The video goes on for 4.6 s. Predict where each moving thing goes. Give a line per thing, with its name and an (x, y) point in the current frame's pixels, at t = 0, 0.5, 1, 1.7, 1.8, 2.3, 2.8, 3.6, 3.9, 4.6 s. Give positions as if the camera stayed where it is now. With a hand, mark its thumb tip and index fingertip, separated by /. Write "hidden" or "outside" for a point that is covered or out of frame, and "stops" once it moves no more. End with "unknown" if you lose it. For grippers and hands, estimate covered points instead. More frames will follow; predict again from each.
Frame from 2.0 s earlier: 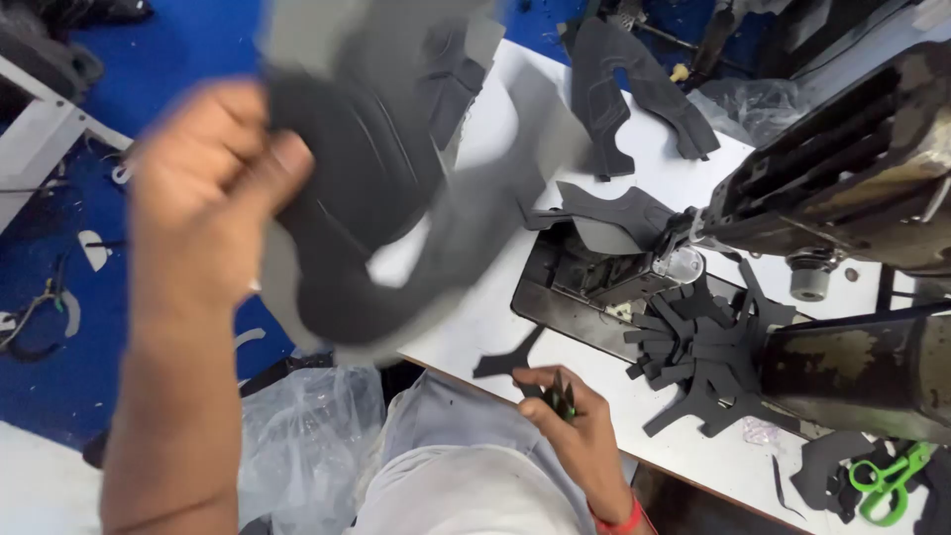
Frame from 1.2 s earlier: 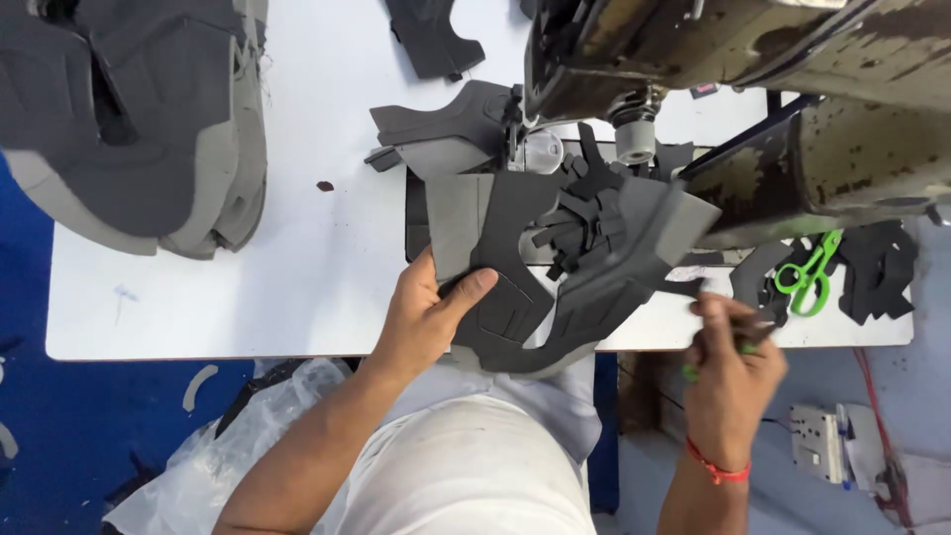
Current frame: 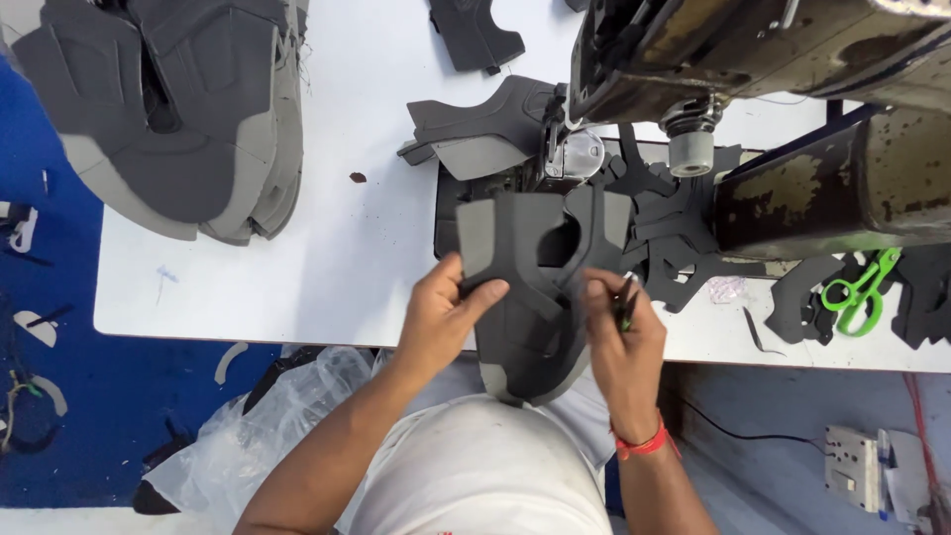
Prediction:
black and grey shoe upper: (538, 290) (527, 292) (534, 293) (534, 293) (534, 293) (529, 294) (528, 297) (528, 297) (528, 303) (563, 320)
black Y-shaped strip: (513, 270) (493, 262) (491, 257) (491, 254) (491, 254) (487, 258) (487, 261) (487, 259) (489, 265) (545, 294)
green-handled thread snips: (626, 302) (597, 305) (653, 322) (638, 312) (638, 312) (605, 301) (635, 300) (630, 288) (599, 292) (650, 361)
left hand: (502, 287)/(497, 276) (487, 273)/(478, 262) (484, 272)/(476, 250) (483, 269)/(474, 252) (483, 269)/(474, 252) (482, 269)/(473, 253) (482, 271)/(473, 255) (482, 272)/(472, 256) (485, 276)/(475, 258) (534, 321)/(523, 299)
right hand: (592, 287)/(584, 276) (561, 307)/(550, 289) (633, 307)/(608, 304) (601, 304)/(590, 299) (599, 304)/(588, 299) (574, 297)/(561, 286) (599, 293)/(588, 283) (598, 277)/(579, 270) (568, 282)/(548, 279) (594, 349)/(594, 332)

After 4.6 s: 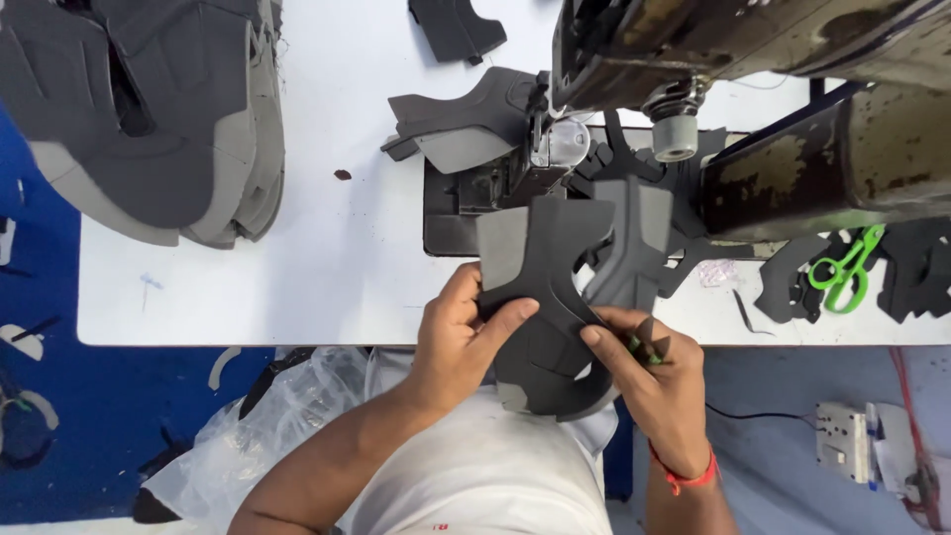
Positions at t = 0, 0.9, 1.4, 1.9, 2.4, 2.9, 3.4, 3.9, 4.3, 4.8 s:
black and grey shoe upper: (557, 305) (567, 291) (565, 282) (567, 288) (577, 309) (572, 300) (553, 261) (540, 231) (540, 222) (531, 198)
black Y-shaped strip: (538, 279) (554, 258) (545, 249) (554, 260) (564, 291) (557, 286) (541, 241) (535, 208) (541, 183) (531, 143)
green-handled thread snips: (646, 343) (643, 297) (654, 287) (638, 300) (645, 344) (640, 339) (625, 295) (619, 267) (623, 236) (616, 190)
left hand: (527, 307)/(516, 285) (550, 272)/(546, 243) (541, 264)/(535, 242) (545, 280)/(534, 259) (553, 281)/(551, 255) (550, 242)/(534, 208) (537, 185)/(528, 195) (534, 142)/(528, 148) (533, 142)/(518, 131) (508, 147)/(498, 138)
right hand: (590, 333)/(589, 316) (590, 294)/(590, 288) (622, 275)/(592, 282) (586, 296)/(590, 289) (590, 327)/(604, 314) (585, 325)/(599, 314) (571, 284)/(586, 271) (565, 256)/(577, 252) (568, 230)/(575, 229) (562, 186)/(565, 192)

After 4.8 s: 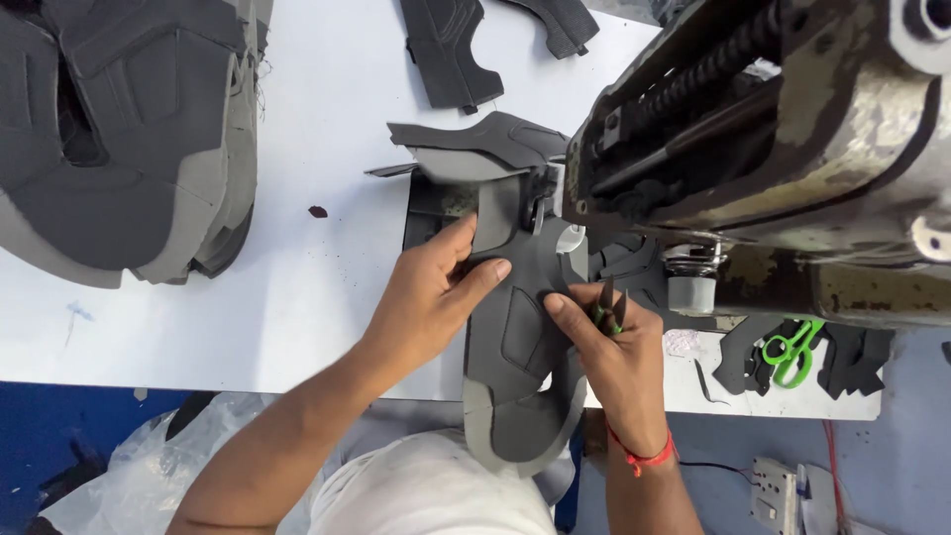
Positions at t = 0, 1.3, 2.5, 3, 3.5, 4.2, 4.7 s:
black and grey shoe upper: (523, 312) (456, 328) (449, 302) (461, 281) (518, 285) (514, 284) (525, 266)
black Y-shaped strip: (529, 253) (538, 250) (534, 246) (520, 194) (458, 155) (459, 193) (451, 200)
green-handled thread snips: (609, 312) (594, 287) (582, 289) (584, 282) (692, 361) (677, 371) (714, 323)
black and grey shoe upper: (475, 149) (475, 149) (475, 149) (475, 149) (475, 149) (475, 149) (483, 79)
left hand: (507, 266)/(495, 245) (525, 257)/(502, 208) (522, 258)/(501, 197) (517, 235)/(505, 162) (504, 242)/(469, 211) (408, 73)/(403, 77) (434, 86)/(445, 135)
right hand: (555, 300)/(556, 300) (550, 277)/(532, 292) (538, 276)/(519, 283) (545, 254)/(525, 280) (635, 341)/(643, 329) (615, 348)/(715, 280) (659, 292)/(703, 256)

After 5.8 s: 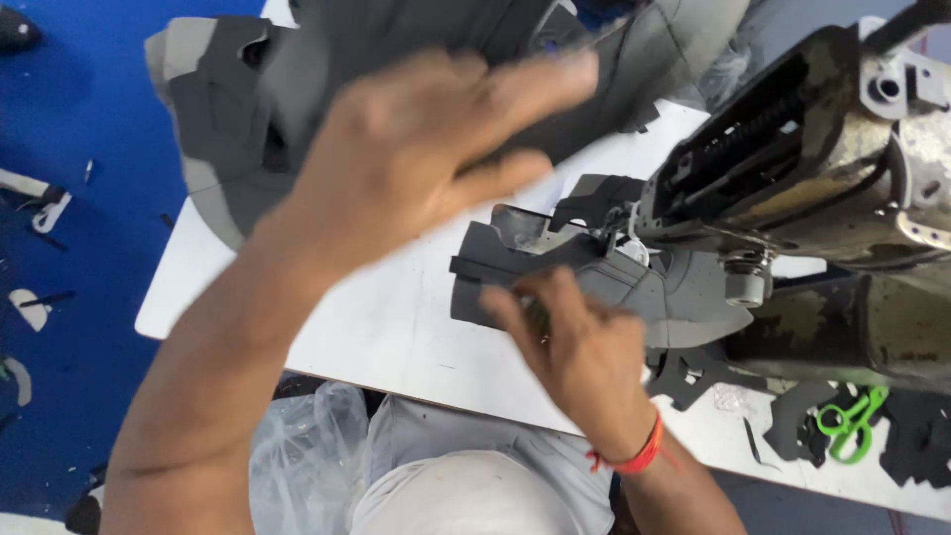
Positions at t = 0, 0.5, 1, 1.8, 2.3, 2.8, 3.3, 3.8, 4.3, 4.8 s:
black and grey shoe upper: (609, 275) (593, 268) (594, 261) (592, 224) (607, 245) (599, 233) (589, 231) (594, 191) (572, 203) (554, 220)
black Y-shaped strip: (513, 272) hidden hidden hidden hidden (568, 204) (566, 208) (583, 177) (560, 203) (554, 221)
green-handled thread snips: (535, 315) (663, 347) (680, 302) (681, 301) (681, 300) (691, 304) (685, 306) (686, 305) (711, 353) (683, 394)
black and grey shoe upper: (498, 67) (568, 55) hidden hidden hidden hidden hidden hidden hidden hidden
left hand: (547, 183)/(571, 83) (585, 308)/(573, 279) (570, 319)/(563, 263) (588, 242)/(586, 186) (572, 221)/(602, 201) (604, 252)/(585, 242) (574, 222)/(570, 253) (584, 205)/(578, 239) (566, 227)/(562, 260) (557, 343)/(557, 353)
right hand: (486, 303)/(528, 289) (634, 340)/(661, 297) (636, 287)/(649, 260) (665, 258)/(654, 253) (651, 279)/(653, 265) (655, 279)/(654, 262) (649, 282)/(648, 264) (664, 272)/(662, 253) (688, 340)/(694, 333) (687, 333)/(688, 314)

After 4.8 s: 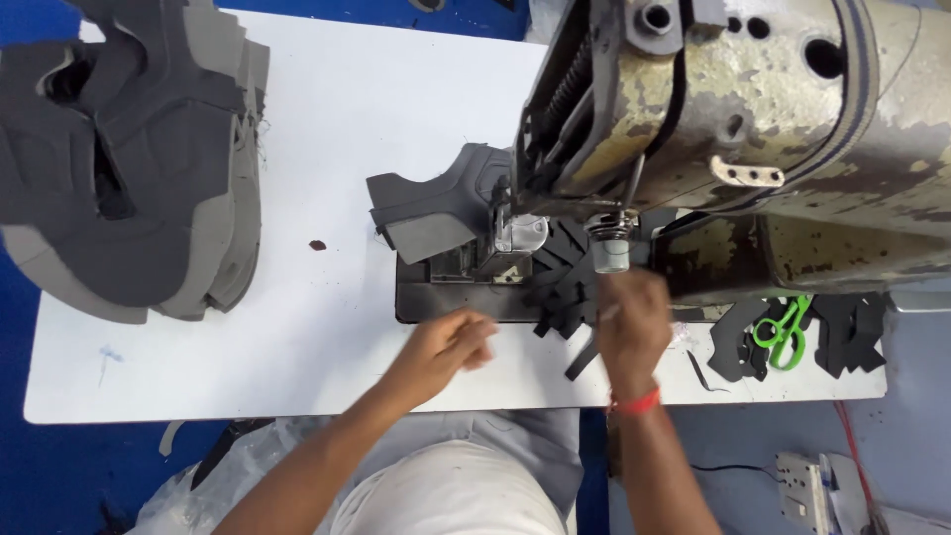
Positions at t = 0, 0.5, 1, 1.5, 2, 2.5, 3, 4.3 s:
green-handled thread snips: (621, 351) (589, 412) (536, 387) (575, 382) (563, 401) (527, 417) (461, 421) (601, 398)
black Y-shaped strip: (591, 339) (539, 345) (508, 345) (490, 325) (501, 365) (476, 391) (405, 401) (516, 329)
black and grey shoe upper: (126, 163) (126, 163) (126, 163) (126, 163) (126, 163) (119, 165) (234, 381) (513, 357)
left hand: (485, 329)/(493, 337) (503, 333)/(517, 331) (488, 347)/(495, 325) (477, 345)/(467, 337) (231, 282)/(220, 270) (86, 182)/outside (159, 416)/(164, 382) (519, 381)/(491, 303)
right hand: (612, 290)/(607, 272) (553, 377)/(557, 367) (516, 388)/(518, 358) (539, 376)/(541, 366) (535, 395)/(531, 386) (497, 408)/(491, 392) (435, 437)/(424, 410) (555, 379)/(559, 355)

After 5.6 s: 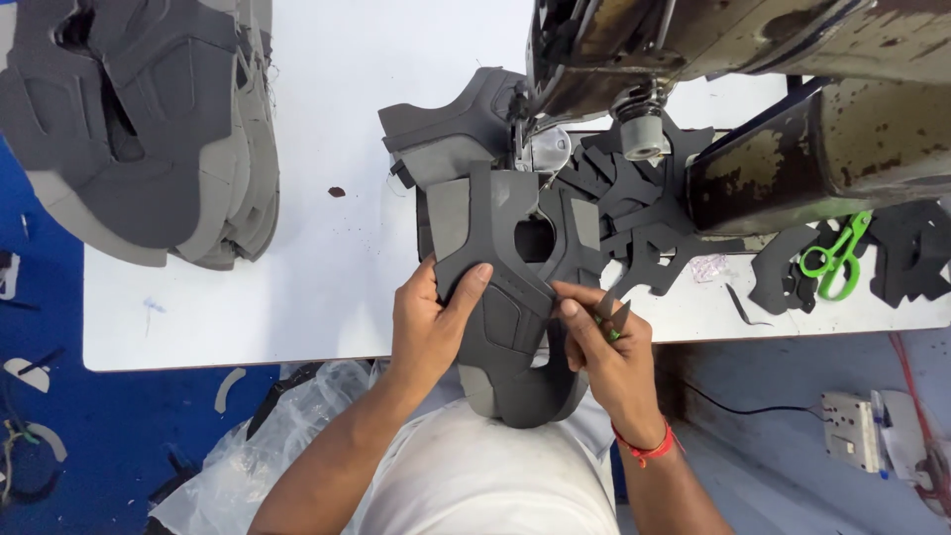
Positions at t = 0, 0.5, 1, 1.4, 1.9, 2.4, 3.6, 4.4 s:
green-handled thread snips: (611, 318) (603, 313) (679, 310) (720, 320) (693, 317) (692, 307) (581, 312) (632, 350)
black Y-shaped strip: (483, 253) (485, 262) (459, 256) (461, 255) (466, 258) (461, 260) (485, 271) (543, 289)
black and grey shoe upper: (516, 297) (514, 298) (521, 297) (525, 297) (522, 297) (516, 299) (511, 306) (551, 321)
left hand: (485, 269)/(483, 258) (482, 279)/(481, 268) (482, 285)/(474, 273) (484, 282)/(477, 268) (486, 282)/(475, 268) (480, 286)/(471, 273) (495, 303)/(485, 280) (544, 300)/(539, 269)
right hand: (570, 306)/(556, 289) (547, 309)/(553, 295) (639, 301)/(633, 275) (691, 297)/(671, 279) (646, 299)/(639, 283) (642, 290)/(636, 276) (533, 314)/(529, 297) (582, 337)/(590, 322)

